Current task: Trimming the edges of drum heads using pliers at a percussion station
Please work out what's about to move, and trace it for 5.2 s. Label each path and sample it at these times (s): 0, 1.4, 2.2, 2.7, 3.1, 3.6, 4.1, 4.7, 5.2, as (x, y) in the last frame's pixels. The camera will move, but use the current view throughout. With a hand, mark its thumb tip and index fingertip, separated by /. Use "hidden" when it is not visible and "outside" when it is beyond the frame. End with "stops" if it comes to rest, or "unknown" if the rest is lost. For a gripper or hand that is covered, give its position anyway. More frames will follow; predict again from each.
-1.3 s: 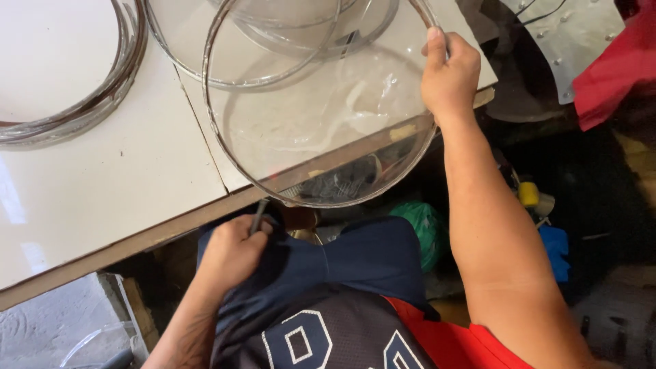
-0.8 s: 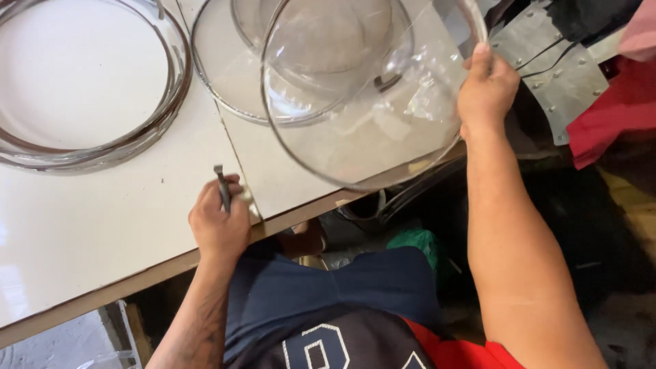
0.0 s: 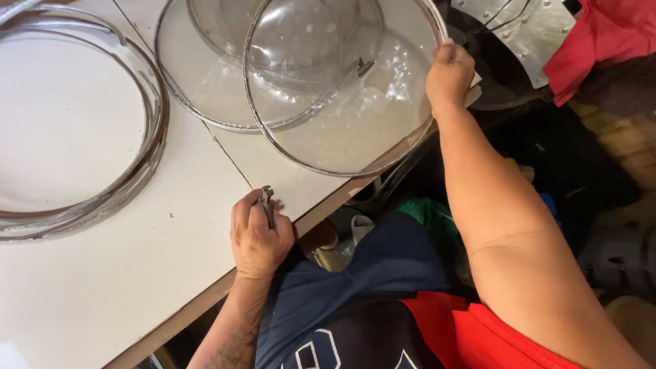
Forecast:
clear torn drum head with metal rim: (345, 72) (329, 91) (336, 66) (338, 44) (341, 31) (346, 30) (355, 29) (353, 29) (351, 33)
dark metal pliers: (269, 209) (267, 190) (256, 193) (241, 161) (254, 126) (254, 110) (253, 104) (250, 94) (255, 95)
left hand: (267, 212)/(270, 213) (276, 200)/(269, 188) (266, 198)/(264, 186) (239, 170)/(248, 174) (248, 140)/(250, 143) (255, 122)/(247, 132) (244, 119)/(253, 125) (241, 108)/(251, 117) (246, 107)/(243, 120)
right hand: (452, 42)/(434, 52) (421, 83)/(407, 91) (434, 75)/(417, 81) (432, 72)/(417, 76) (435, 73)/(419, 77) (436, 70)/(421, 74) (441, 77)/(427, 79) (440, 75)/(426, 78) (434, 72)/(420, 77)

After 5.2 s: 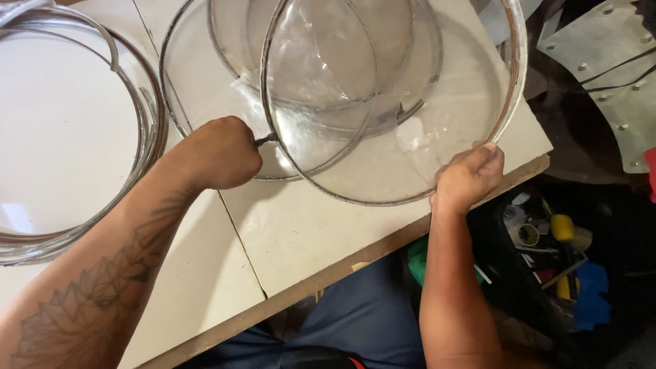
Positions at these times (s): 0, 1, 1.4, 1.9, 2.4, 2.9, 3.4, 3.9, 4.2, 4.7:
clear torn drum head with metal rim: (393, 76) (387, 85) (388, 89) (386, 113) (413, 135) (412, 123) (397, 76) (396, 74) (394, 75) (392, 79)
dark metal pliers: (259, 142) (263, 170) (271, 163) (264, 209) (255, 158) (219, 95) (242, 156) (261, 145) stops
clear drum head with metal rim: (269, 78) (269, 78) (269, 78) (269, 78) (267, 53) (293, 24) (311, 28) stops
left hand: (244, 159)/(243, 168) (266, 189)/(252, 201) (258, 174)/(253, 186) (264, 219)/(251, 232) (263, 173)/(267, 178) (227, 115)/(236, 117) (247, 168)/(246, 168) (251, 163)/(250, 166) stops
right hand: (487, 145)/(468, 145) (492, 144)/(470, 146) (491, 148)/(469, 149) (500, 162)/(481, 163) (509, 194)/(490, 190) (519, 179)/(499, 172) (501, 133)/(481, 128) (497, 136)/(478, 130) (497, 136)/(477, 131) (493, 135)/(473, 132)

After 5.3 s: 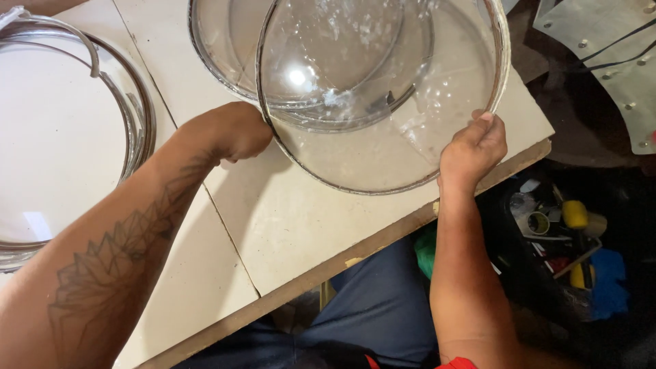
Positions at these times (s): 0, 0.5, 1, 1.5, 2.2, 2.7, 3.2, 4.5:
clear torn drum head with metal rim: (382, 69) (384, 65) (380, 66) (379, 63) (383, 62) (382, 61) (383, 66) (390, 56)
dark metal pliers: hidden hidden (256, 134) (253, 146) (256, 157) (264, 142) hidden (246, 153)
left hand: (256, 140)/(253, 152) (256, 134)/(252, 145) (251, 142)/(247, 155) (247, 159)/(242, 171) (255, 174)/(247, 184) (253, 156)/(249, 171) (262, 146)/(261, 155) (240, 173)/(240, 178)

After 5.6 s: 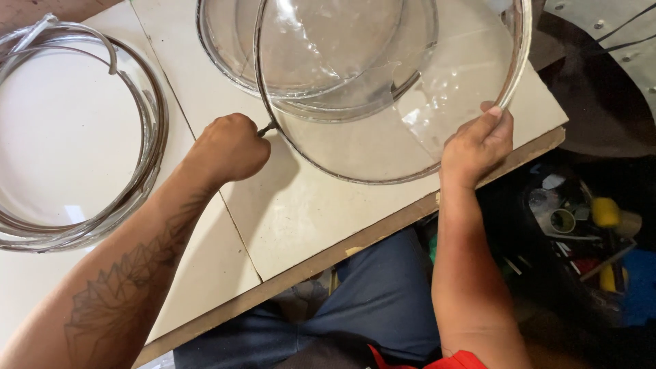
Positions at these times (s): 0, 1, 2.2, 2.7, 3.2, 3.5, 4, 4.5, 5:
clear torn drum head with metal rim: (392, 53) (393, 52) (382, 55) (367, 121) (371, 148) (361, 149) (366, 154) (355, 129) (299, 114)
dark metal pliers: (263, 130) (260, 131) (213, 99) (244, 155) (263, 181) (252, 184) (260, 191) (235, 201) (201, 196)
left hand: (254, 148)/(249, 157) (250, 148)/(249, 153) (236, 113)/(239, 120) (267, 169)/(260, 167) (280, 192)/(266, 179) (270, 192)/(264, 187) (269, 195)/(265, 181) (257, 203)/(241, 183) (230, 205)/(223, 200)
right hand: (496, 112)/(477, 109) (499, 110)/(478, 106) (496, 107)/(476, 103) (494, 144)/(475, 143) (480, 187)/(479, 181) (469, 200)/(462, 188) (474, 204)/(461, 195) (488, 191)/(468, 192) (425, 143)/(416, 141)

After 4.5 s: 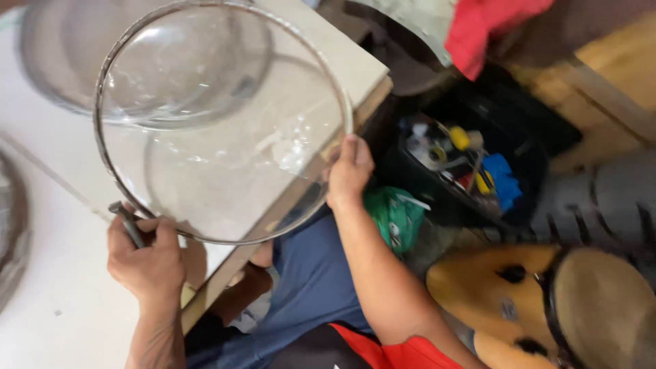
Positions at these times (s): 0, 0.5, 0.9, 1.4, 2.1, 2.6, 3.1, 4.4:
clear torn drum head with metal rim: (223, 122) (169, 128) (165, 142) (172, 102) (178, 100) (185, 20) (187, 11) (201, 115)
dark metal pliers: (130, 227) (91, 240) (72, 241) (104, 271) (234, 270) (174, 206) (202, 198) (217, 270)
left hand: (155, 221)/(131, 208) (129, 237)/(119, 236) (113, 232)/(106, 234) (130, 269)/(145, 269) (248, 270)/(240, 299) (187, 222)/(198, 207) (207, 224)/(205, 180) (232, 283)/(234, 297)
right hand: (352, 138)/(340, 145) (295, 121)/(288, 122) (283, 113)/(274, 118) (295, 75)/(281, 87) (295, 22)/(287, 40) outside outside (319, 64)/(305, 67)

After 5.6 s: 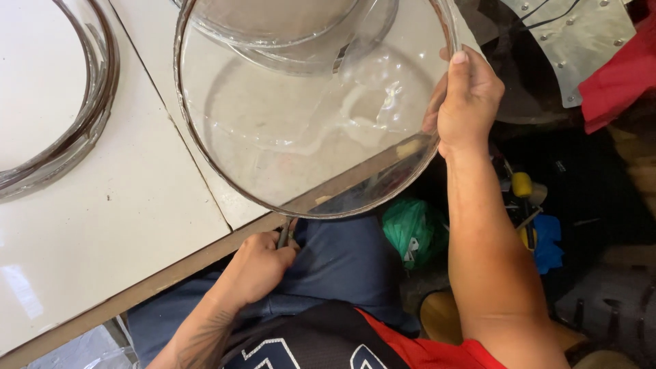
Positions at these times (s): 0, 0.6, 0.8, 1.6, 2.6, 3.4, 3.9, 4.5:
clear torn drum head with metal rim: (316, 74) (319, 70) (319, 72) (307, 62) (309, 76) (328, 95) (323, 119) (327, 104)
dark metal pliers: (284, 235) (284, 234) (285, 234) (283, 235) (285, 238) (284, 242) (284, 252) (287, 246)
left hand: (290, 255)/(274, 259) (290, 253)/(274, 260) (293, 251)/(277, 260) (282, 261)/(281, 259) (289, 253)/(277, 262) (286, 261)/(292, 265) (282, 280)/(299, 270) (285, 269)/(277, 274)
right hand: (462, 55)/(436, 60) (472, 58)/(442, 64) (472, 59)/(443, 62) (493, 74)/(457, 66) (481, 63)/(448, 63) (460, 78)/(439, 84) (436, 102)/(425, 110) (454, 89)/(435, 96)

